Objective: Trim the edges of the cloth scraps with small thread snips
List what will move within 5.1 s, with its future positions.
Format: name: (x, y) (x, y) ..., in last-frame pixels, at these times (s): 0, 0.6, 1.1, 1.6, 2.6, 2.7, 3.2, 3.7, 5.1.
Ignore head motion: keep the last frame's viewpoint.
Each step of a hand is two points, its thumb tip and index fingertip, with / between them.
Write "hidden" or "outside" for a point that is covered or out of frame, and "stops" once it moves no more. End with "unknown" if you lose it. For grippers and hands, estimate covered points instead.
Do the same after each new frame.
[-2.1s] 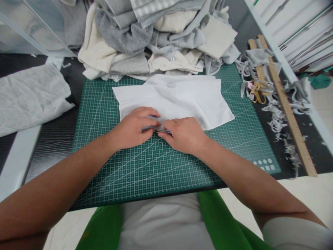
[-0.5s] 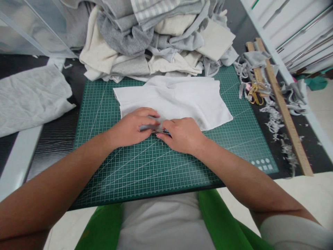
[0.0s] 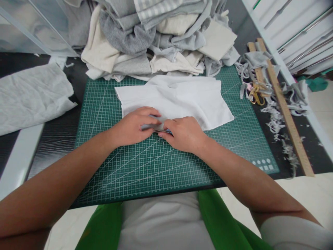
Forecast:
small blue thread snips: (166, 131) (163, 131) stops
left hand: (153, 128)/(161, 126) (151, 128)/(161, 126) (152, 129)/(161, 126) (151, 128)/(160, 126) (149, 128)/(159, 125) (150, 129)/(159, 126) (150, 129)/(160, 126) (147, 129)/(156, 126) (146, 128)/(153, 126)

